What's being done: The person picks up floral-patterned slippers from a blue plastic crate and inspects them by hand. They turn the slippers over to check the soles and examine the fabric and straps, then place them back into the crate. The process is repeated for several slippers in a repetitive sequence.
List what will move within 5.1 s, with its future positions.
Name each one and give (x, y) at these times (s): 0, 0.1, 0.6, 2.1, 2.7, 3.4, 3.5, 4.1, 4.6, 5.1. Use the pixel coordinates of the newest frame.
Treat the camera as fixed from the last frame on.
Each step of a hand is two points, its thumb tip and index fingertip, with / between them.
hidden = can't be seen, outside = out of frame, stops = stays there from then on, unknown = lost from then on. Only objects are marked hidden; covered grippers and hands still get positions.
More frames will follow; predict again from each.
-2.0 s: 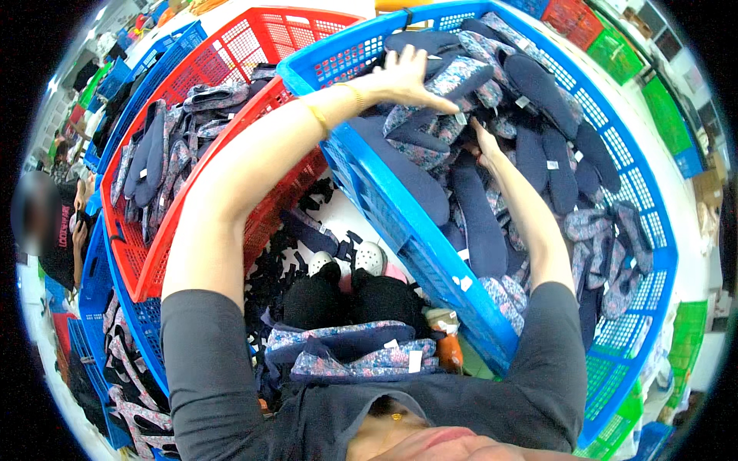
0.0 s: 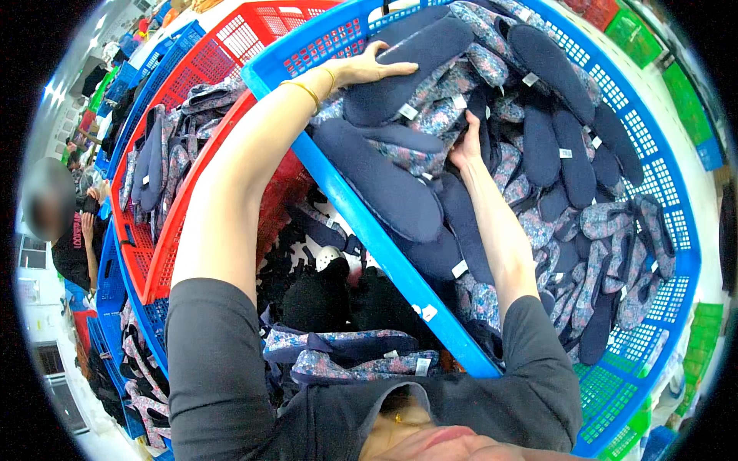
bunch of floral slippers with navy soles: (421, 90) (426, 95) (445, 89) outside (371, 450) (388, 431) (387, 426) (374, 416) outside outside
floral slipper with navy sole and strap: hidden hidden hidden hidden (319, 390) (333, 354) (330, 349) (319, 308) (287, 443) (332, 440)
left hand: (414, 75)/(382, 49) (426, 79)/(389, 60) (440, 102)/(403, 62) outside outside (338, 433)/(328, 428) (340, 432)/(334, 425) (276, 313)/(275, 287) (303, 432)/(274, 452) (338, 451)/(322, 429)
right hand: (470, 110)/(449, 109) (481, 121)/(462, 119) (494, 123)/(471, 117) (514, 417)/(522, 361) (448, 333)/(437, 303) (464, 329)/(444, 308) (462, 329)/(443, 307) (428, 327)/(417, 298) (427, 439)/(399, 405) (356, 453)/(340, 428)

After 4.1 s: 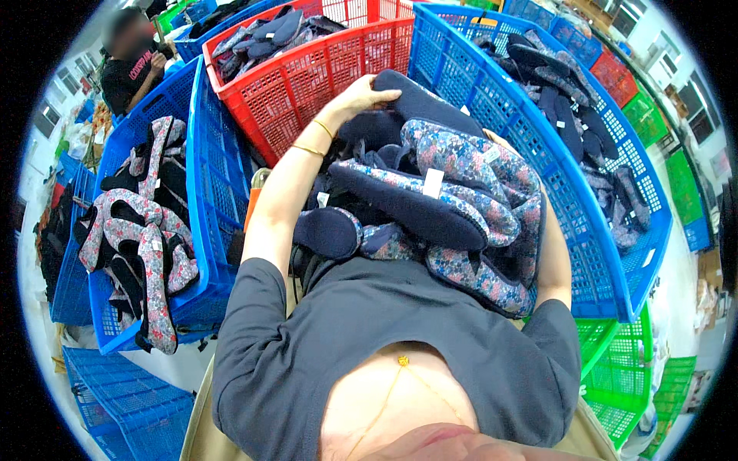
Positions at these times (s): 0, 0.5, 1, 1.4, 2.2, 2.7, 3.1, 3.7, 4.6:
bunch of floral slippers with navy soles: (444, 187) (431, 218) stops
floral slipper with navy sole and strap: (424, 106) (429, 86) (434, 141) (420, 141) (424, 141) (417, 144) (413, 145) (412, 147) (415, 152)
small black thread snips: hidden hidden hidden (452, 125) (461, 129) (457, 149) (441, 153) (438, 162) (445, 154)
left hand: (398, 92)/(399, 86) (422, 113)/(424, 76) (433, 156)/(430, 128) (427, 155)/(429, 137) (433, 169)/(440, 148) (425, 168)/(438, 148) (438, 188)/(448, 153) (433, 191)/(444, 166) (433, 193)/(447, 161)
right hand: (488, 147)/(481, 132) (523, 100)/(503, 94) (456, 151)/(448, 128) (459, 141)/(451, 115) (457, 140)/(460, 128) (460, 164)/(463, 138) (449, 170)/(446, 147) (444, 175)/(445, 155) (449, 156)/(453, 143)

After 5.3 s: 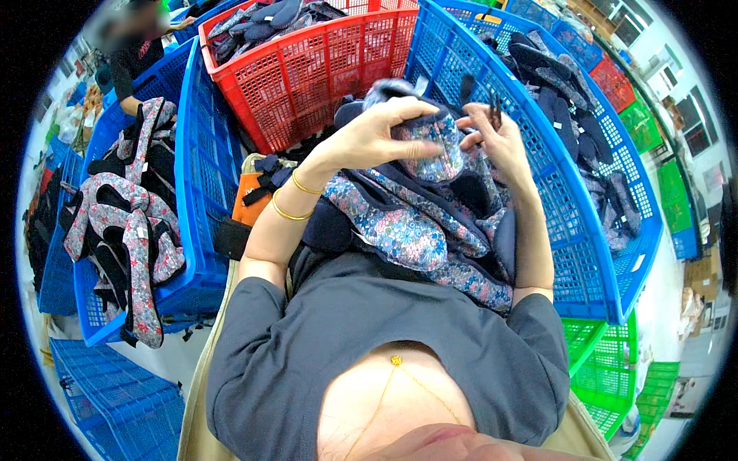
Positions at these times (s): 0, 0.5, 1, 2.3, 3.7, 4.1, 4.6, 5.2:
floral slipper with navy sole and strap: (420, 134) (470, 102) (375, 93) outside hidden hidden hidden hidden
floral slipper with navy sole and strap: hidden hidden hidden (453, 169) (428, 103) (412, 115) (410, 116) (405, 121)
small black thread snips: (495, 112) (512, 109) (471, 84) hidden (469, 112) (443, 130) (445, 128) (439, 140)
left hand: (431, 161)/(440, 119) (418, 119)/(433, 96) (362, 55)/(391, 70) outside (405, 103)/(398, 106) (415, 158)/(400, 153) (411, 148)/(405, 116) (405, 142)/(417, 124)
right hand: (476, 105)/(471, 108) (473, 104)/(472, 93) (470, 101)/(470, 79) (492, 97)/(491, 89) (441, 117)/(448, 131) (429, 141)/(434, 140) (442, 144)/(446, 119) (439, 155)/(442, 133)

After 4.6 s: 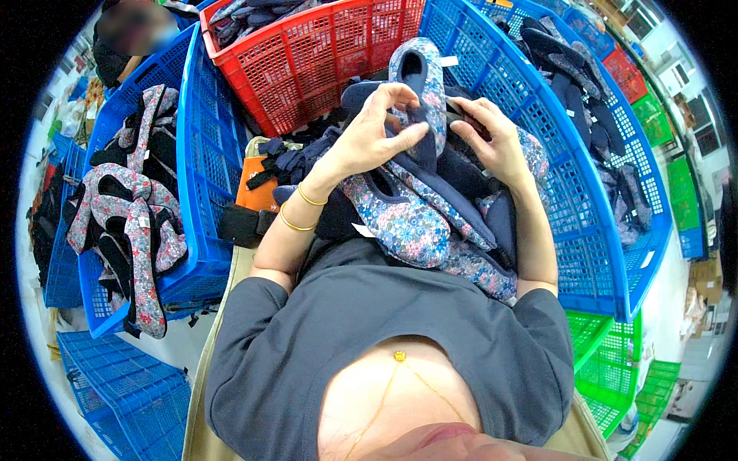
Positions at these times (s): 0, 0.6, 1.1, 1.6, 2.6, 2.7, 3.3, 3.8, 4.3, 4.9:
floral slipper with navy sole and strap: (420, 98) (414, 103) (411, 103) (413, 105) (411, 103) (409, 103) (407, 103) (430, 86) (432, 62) (432, 81)
small black thread snips: (457, 111) (450, 124) (445, 126) (452, 128) (454, 128) (451, 130) (435, 127) (467, 103) (466, 105) (503, 81)
left hand: (421, 131)/(414, 98) (414, 125)/(427, 107) (423, 122)/(437, 105) (427, 122)/(447, 103) (409, 142)/(408, 118) (406, 143)/(408, 120) (410, 145)/(412, 123) (400, 110)/(420, 91) (412, 103)/(409, 74) (405, 113)/(412, 89)
right hand: (454, 128)/(457, 102) (450, 139)/(454, 116) (446, 140)/(448, 121) (449, 140)/(450, 120) (444, 139)/(448, 123) (439, 142)/(443, 128) (431, 132)/(437, 123) (460, 98)/(442, 95) (442, 110)/(451, 89) (485, 76)/(499, 65)

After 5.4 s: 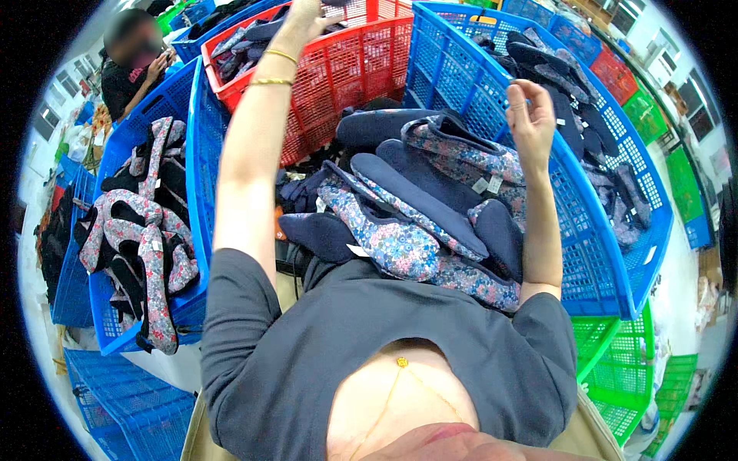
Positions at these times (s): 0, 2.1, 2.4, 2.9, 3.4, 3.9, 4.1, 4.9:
floral slipper with navy sole and strap: (461, 144) (418, 121) (425, 120) (416, 120) (420, 118) (419, 121) (420, 121) (411, 120)
small black thread snips: hidden (423, 145) (427, 143) (426, 156) (426, 158) (426, 161) (425, 156) (437, 127)
left hand: outside (393, 159)/(391, 149) (403, 147)/(395, 134) (393, 144)/(397, 143) (401, 153)/(402, 149) (399, 156)/(401, 152) (390, 159)/(391, 154) (397, 133)/(394, 126)
right hand: (512, 95)/(519, 86) (410, 155)/(406, 136) (413, 151)/(409, 130) (430, 144)/(415, 171) (420, 137)/(414, 163) (420, 140)/(418, 163) (422, 140)/(420, 163) (427, 137)/(440, 122)

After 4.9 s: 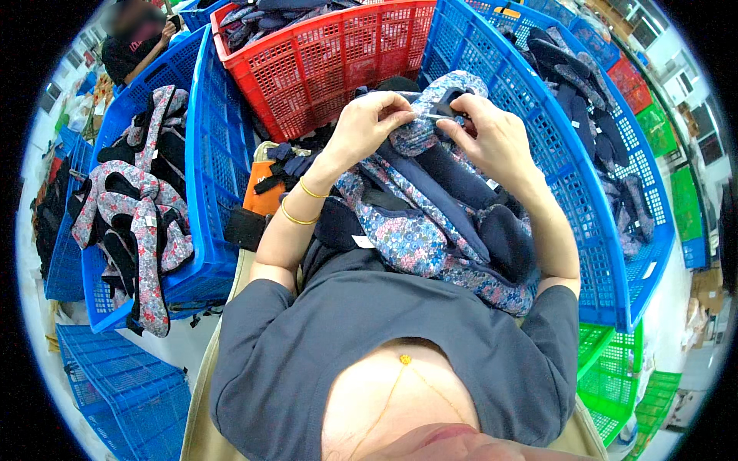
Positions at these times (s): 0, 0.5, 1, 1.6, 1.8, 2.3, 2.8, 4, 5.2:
floral slipper with navy sole and strap: (434, 111) (431, 112) (441, 112) (450, 116) (452, 115) (444, 75) (489, 90) (456, 84) hidden
small black thread snips: (454, 116) (469, 103) (482, 90) (477, 140) (470, 133) (514, 116) (527, 126) (506, 60) hidden
left hand: (408, 117)/(406, 110) (404, 117)/(407, 111) (405, 127)/(403, 108) (437, 158)/(430, 111) (439, 158)/(432, 111) (394, 93)/(409, 89) (427, 119)/(432, 97) (425, 128)/(436, 121) (407, 38)/(410, 28)
right hand: (442, 126)/(457, 111) (433, 115)/(448, 102) (461, 91)/(475, 88) (469, 148)/(482, 133) (462, 136)/(474, 129) (484, 109)/(486, 107) (482, 111)/(496, 102) (505, 75)/(503, 59) (507, 240)/(504, 210)

